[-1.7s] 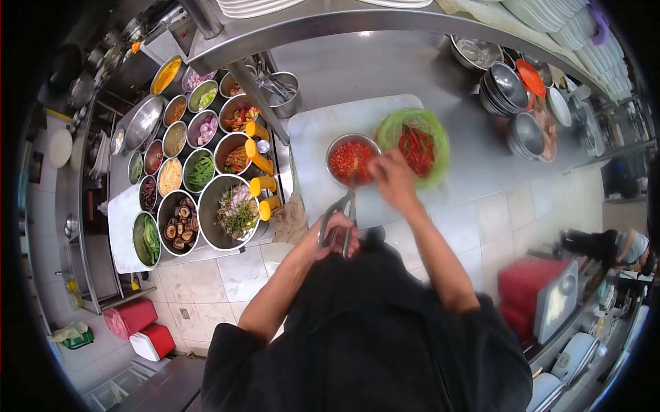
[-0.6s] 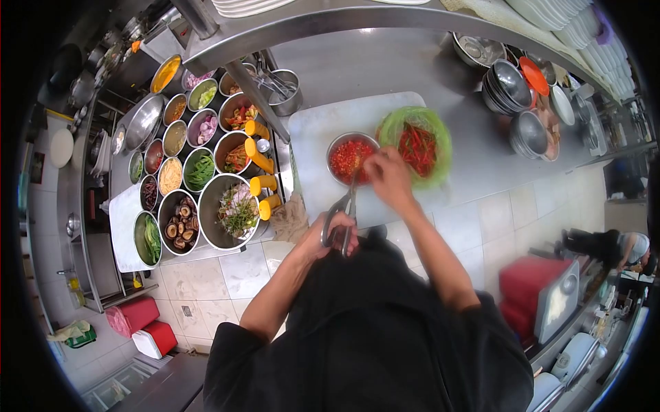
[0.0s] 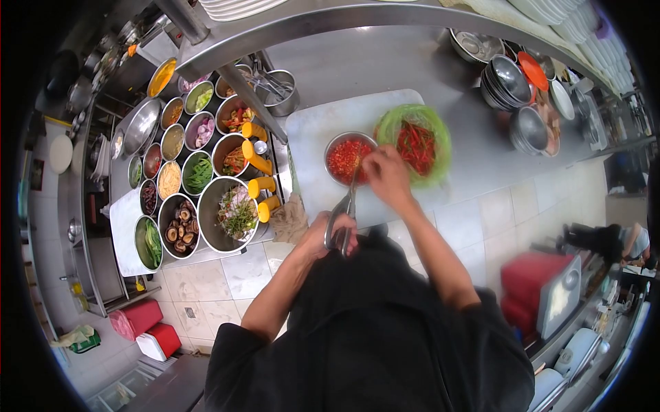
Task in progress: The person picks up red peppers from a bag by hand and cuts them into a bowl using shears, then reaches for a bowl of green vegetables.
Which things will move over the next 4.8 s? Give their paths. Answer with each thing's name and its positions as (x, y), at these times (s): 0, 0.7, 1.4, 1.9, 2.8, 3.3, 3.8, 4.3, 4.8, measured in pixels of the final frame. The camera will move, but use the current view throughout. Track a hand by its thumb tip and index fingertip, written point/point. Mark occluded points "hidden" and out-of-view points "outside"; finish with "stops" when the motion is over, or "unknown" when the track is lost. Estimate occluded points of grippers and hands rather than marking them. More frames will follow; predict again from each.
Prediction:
red chili pepper bunch: (363, 166) (342, 152) hidden hidden hidden hidden hidden hidden hidden
red chili pepper bunch: hidden hidden hidden (419, 128) (394, 151) (364, 161) stops
left hand: (352, 219)/(355, 230) (350, 221)/(350, 231) (341, 222)/(343, 230) (346, 218)/(346, 228) (340, 213)/(347, 225) (343, 213)/(347, 225) (346, 214)/(349, 225) stops
right hand: (368, 166)/(369, 163) (342, 150)/(347, 150) (415, 135)/(412, 130) (421, 129)/(424, 127) (402, 151)/(402, 148) (371, 160)/(371, 155) (369, 160)/(370, 156) (366, 162)/(367, 159) (364, 163)/(365, 159)

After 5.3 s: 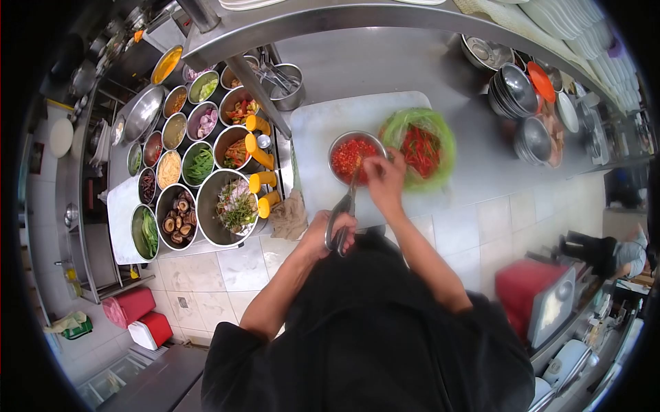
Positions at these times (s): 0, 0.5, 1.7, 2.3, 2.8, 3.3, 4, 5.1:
left hand: (353, 219)/(353, 227) (356, 219)/(354, 230) (335, 211)/(341, 221) (345, 214)/(345, 223) (347, 216)/(348, 224) stops
right hand: (366, 164)/(368, 161) (369, 165)/(370, 161) (233, 193)/(234, 175) (421, 130)/(423, 130) (414, 128)/(421, 123) (429, 144)/(428, 145) (429, 148)/(422, 139) (424, 152)/(422, 140)

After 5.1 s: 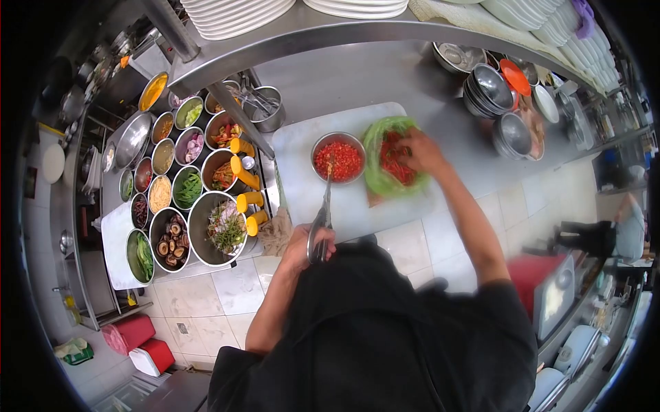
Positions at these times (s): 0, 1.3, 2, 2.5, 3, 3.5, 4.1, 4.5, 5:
red chili pepper bunch: hidden hidden (408, 147) (411, 154) (406, 158) (405, 166) (382, 163) (353, 168) (354, 168)
left hand: (333, 231)/(331, 239) (333, 229)/(333, 237) (331, 229)/(331, 237) (332, 228)/(332, 236) (333, 228)/(332, 236) (333, 229)/(334, 237) (333, 227)/(337, 237) (332, 221)/(341, 235) (336, 221)/(343, 232)
right hand: (402, 160)/(399, 148) (405, 157)/(415, 149) (411, 152)/(416, 149) (413, 153)/(412, 151) (410, 156)/(410, 151) (415, 168)/(416, 167) (397, 162)/(397, 158) (369, 165)/(368, 161) (367, 166)/(366, 162)

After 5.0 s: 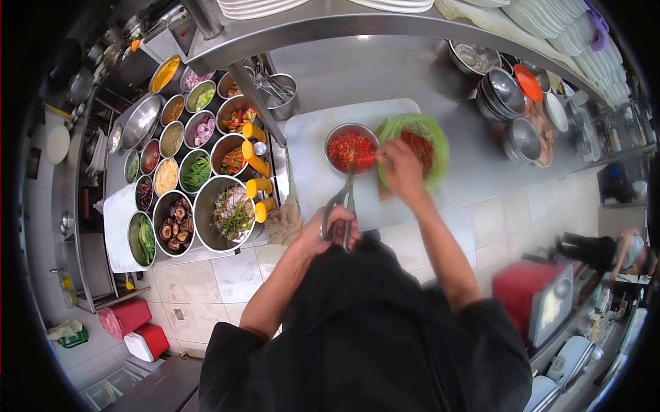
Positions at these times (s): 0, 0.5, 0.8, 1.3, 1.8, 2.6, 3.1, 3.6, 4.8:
right hand: (381, 159)/(381, 154) (378, 159)/(378, 154) (378, 158)/(379, 153) (377, 157)/(377, 154) (374, 158)/(375, 155) (371, 159)/(372, 155) (366, 158)/(369, 155) (366, 158)/(368, 155) (418, 142)/(422, 144)

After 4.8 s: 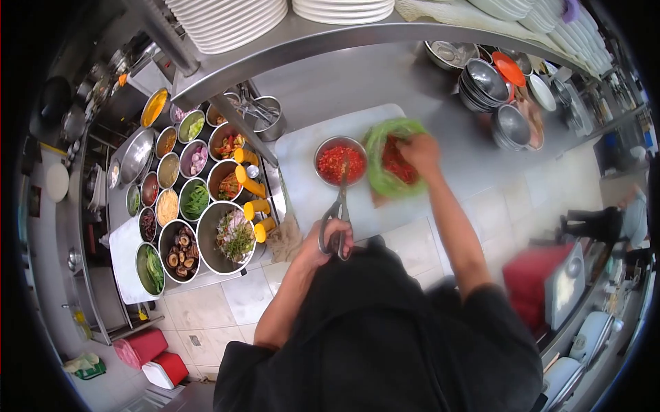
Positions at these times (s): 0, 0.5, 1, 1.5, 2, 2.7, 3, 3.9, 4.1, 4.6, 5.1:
red chili pepper bunch: (400, 145) (411, 148) (361, 160) (354, 166) (354, 166) (353, 167) (353, 167) stops
right hand: (404, 146)/(409, 146) (417, 148)/(418, 147) (373, 161)/(373, 157) (364, 165)/(364, 160) (364, 166)/(363, 161) (361, 166)/(359, 162) (360, 167)/(359, 162) (357, 167)/(357, 163) (357, 168)/(356, 165) stops

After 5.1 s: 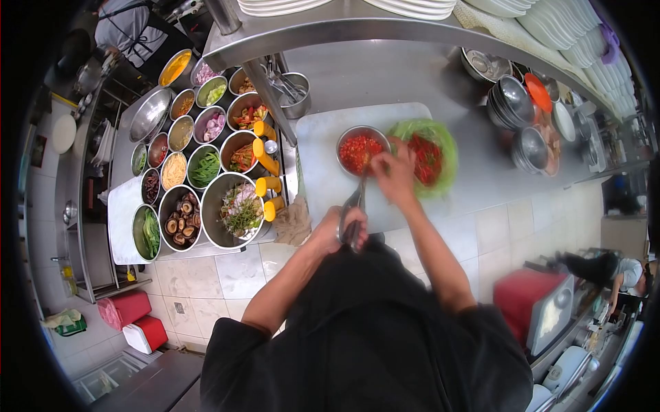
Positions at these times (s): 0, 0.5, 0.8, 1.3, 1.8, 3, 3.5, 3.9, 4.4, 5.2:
red chili pepper bunch: hidden hidden hidden hidden hidden (439, 160) (445, 164) (445, 162) (382, 156) (376, 161)
left hand: (362, 212)/(363, 223) (366, 214)/(365, 226) (364, 213)/(364, 223) (352, 221)/(354, 222) (354, 216)/(355, 227) (354, 215)/(356, 226) (355, 215)/(357, 226) (355, 215)/(357, 225) (352, 211)/(365, 226) (358, 209)/(361, 221)
right hand: (376, 165)/(376, 161) (376, 163)/(377, 160) (379, 156)/(381, 153) (236, 202)/(221, 188) (414, 145)/(408, 140) (443, 166)/(441, 158) (449, 166)/(448, 162) (450, 162)/(451, 160) (392, 159)/(395, 154) (386, 163)/(387, 157)

